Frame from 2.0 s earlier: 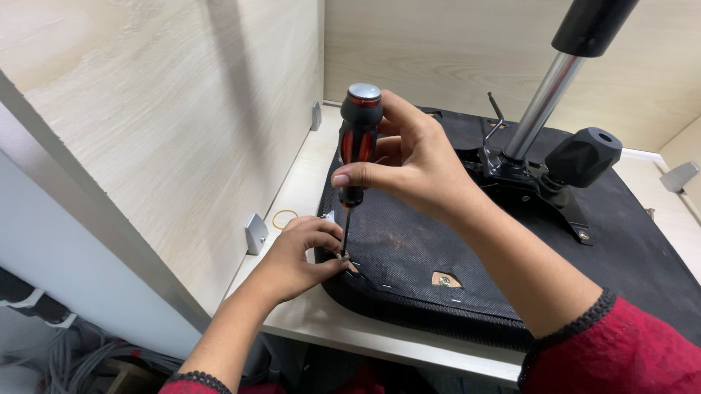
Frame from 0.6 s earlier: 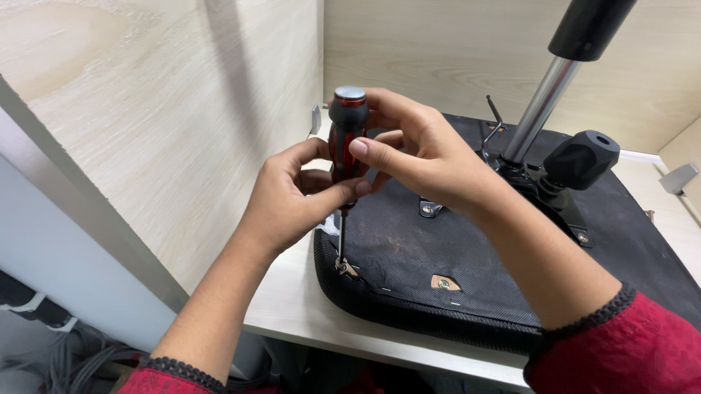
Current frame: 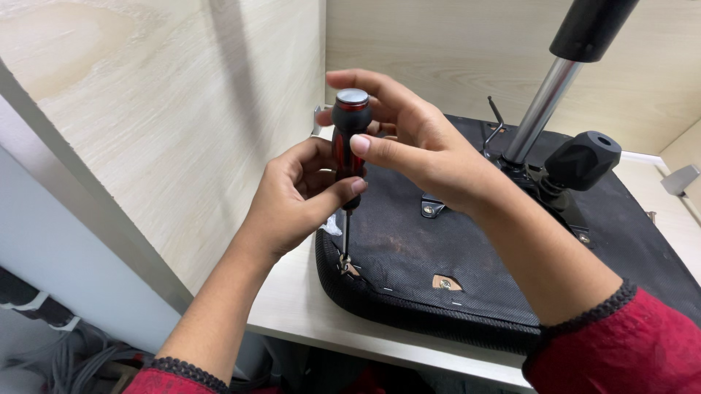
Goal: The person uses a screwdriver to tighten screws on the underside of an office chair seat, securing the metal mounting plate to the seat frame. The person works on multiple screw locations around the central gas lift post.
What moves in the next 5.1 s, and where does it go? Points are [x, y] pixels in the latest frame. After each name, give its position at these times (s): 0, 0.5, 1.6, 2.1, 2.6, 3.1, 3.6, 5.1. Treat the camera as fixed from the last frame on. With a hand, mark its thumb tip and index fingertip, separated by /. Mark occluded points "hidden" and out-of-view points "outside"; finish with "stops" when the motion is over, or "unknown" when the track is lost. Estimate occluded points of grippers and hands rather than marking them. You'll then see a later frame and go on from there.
left hand: [362, 183]/[354, 164] [368, 180]/[349, 150] [381, 187]/[370, 156] [382, 185]/[366, 159] [372, 190]/[356, 159] [359, 193]/[358, 153] [374, 181]/[355, 162] [360, 178]/[354, 159]
right hand: [350, 146]/[339, 84] [341, 165]/[332, 98] [351, 165]/[356, 98] [350, 161]/[345, 104] [354, 167]/[342, 105] [361, 167]/[335, 116] [363, 165]/[329, 124] [358, 175]/[340, 128]

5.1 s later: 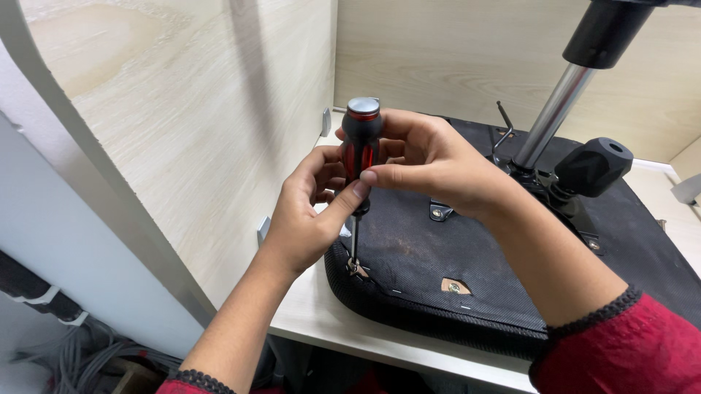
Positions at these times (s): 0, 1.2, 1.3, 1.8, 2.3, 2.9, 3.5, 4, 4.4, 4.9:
left hand: [368, 183]/[362, 163] [378, 190]/[372, 179] [374, 192]/[375, 172] [377, 192]/[369, 179] [378, 190]/[364, 172] [378, 195]/[366, 164] [377, 198]/[371, 164] [386, 202]/[362, 176] [362, 195]/[367, 162] [383, 200]/[369, 184]
right hand: [367, 179]/[348, 133] [371, 172]/[347, 121] [375, 171]/[346, 128] [371, 173]/[349, 125] [370, 171]/[344, 123] [366, 170]/[350, 128] [367, 181]/[347, 135] [362, 192]/[363, 142] [373, 172]/[346, 138] [370, 186]/[345, 131]

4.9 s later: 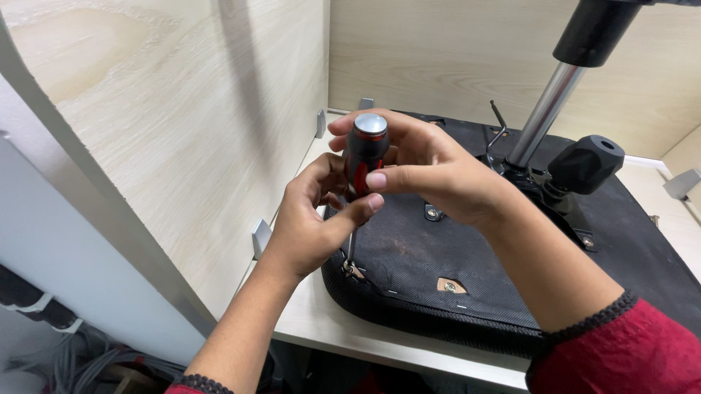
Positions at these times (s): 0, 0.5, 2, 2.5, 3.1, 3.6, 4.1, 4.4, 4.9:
left hand: [380, 201]/[366, 184] [378, 203]/[370, 183] [376, 195]/[366, 191] [393, 205]/[378, 166] [375, 199]/[369, 188] [376, 196]/[361, 178] [380, 197]/[371, 193] [364, 189]/[368, 182] [373, 189]/[364, 175]
right hand: [366, 186]/[341, 131] [361, 197]/[348, 148] [369, 181]/[342, 136] [351, 196]/[354, 148] [365, 181]/[357, 142] [368, 173]/[342, 139] [350, 187]/[356, 150] [373, 168]/[346, 128] [353, 181]/[349, 136]

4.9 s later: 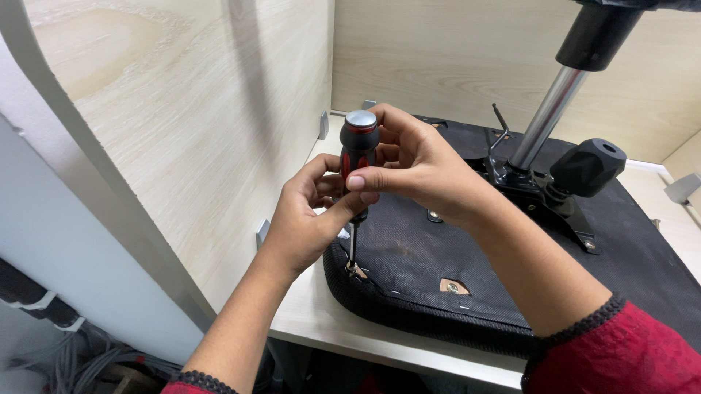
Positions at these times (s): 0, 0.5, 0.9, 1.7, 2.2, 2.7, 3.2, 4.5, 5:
red and black screwdriver: [357, 174] [363, 174] [369, 174] [383, 172] [376, 172] stops
left hand: [372, 190]/[363, 177] [365, 191]/[367, 174] [379, 192]/[370, 182] [393, 197]/[373, 165] [375, 196]/[375, 167] [380, 193]/[366, 160] [382, 204]/[376, 183] [368, 192]/[366, 166] [389, 208]/[380, 183]
right hand: [352, 182]/[349, 138] [366, 173]/[352, 136] [375, 175]/[349, 139] [376, 184]/[361, 140] [375, 177]/[358, 139] [373, 185]/[355, 139] [363, 192]/[361, 141] [383, 172]/[351, 136] [364, 193]/[365, 152]

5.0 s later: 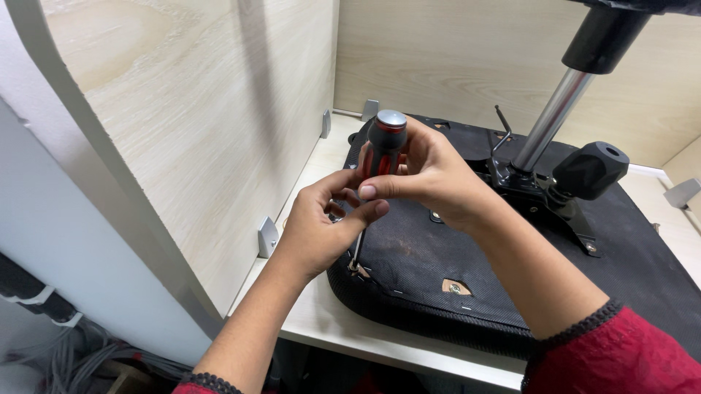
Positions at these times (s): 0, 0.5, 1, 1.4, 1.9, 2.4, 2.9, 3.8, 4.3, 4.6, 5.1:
left hand: [390, 209]/[381, 183] [377, 201]/[373, 178] [380, 196]/[386, 186] [395, 210]/[376, 177] [372, 192]/[380, 184] [395, 203]/[377, 189] [373, 192]/[371, 165] [369, 187]/[376, 173] [389, 202]/[373, 180] [367, 193]/[373, 175] [384, 200]/[369, 184]
right hand: [366, 193]/[366, 152] [375, 183]/[363, 150] [391, 171]/[360, 136] [376, 188]/[375, 144] [385, 166]/[357, 140] [367, 189]/[370, 147] [380, 173]/[353, 139] [383, 164]/[362, 121] [368, 187]/[362, 135] [387, 168]/[356, 132] [379, 180]/[363, 136]

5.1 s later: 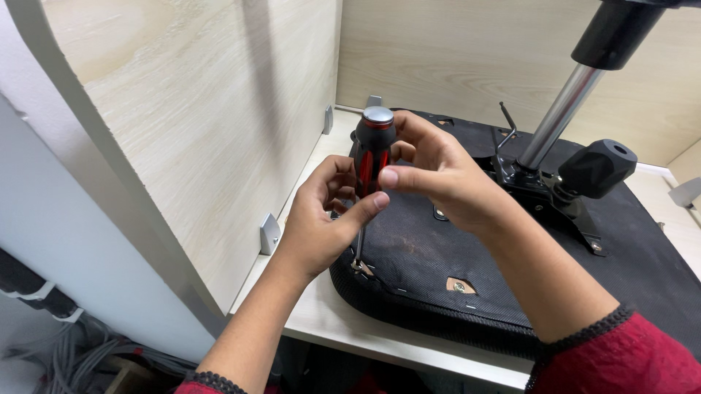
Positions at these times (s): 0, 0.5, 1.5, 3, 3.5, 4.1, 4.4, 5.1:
left hand: [387, 199]/[372, 183] [393, 206]/[385, 190] [398, 203]/[379, 182] [393, 206]/[377, 189] [381, 196]/[379, 187] [394, 201]/[378, 186] [377, 192]/[375, 181] [384, 197]/[371, 186]
right hand: [382, 179]/[366, 134] [379, 185]/[380, 148] [374, 185]/[373, 141] [369, 193]/[365, 153] [381, 168]/[356, 136] [364, 181]/[380, 147] [386, 167]/[355, 123] [360, 191]/[365, 152]

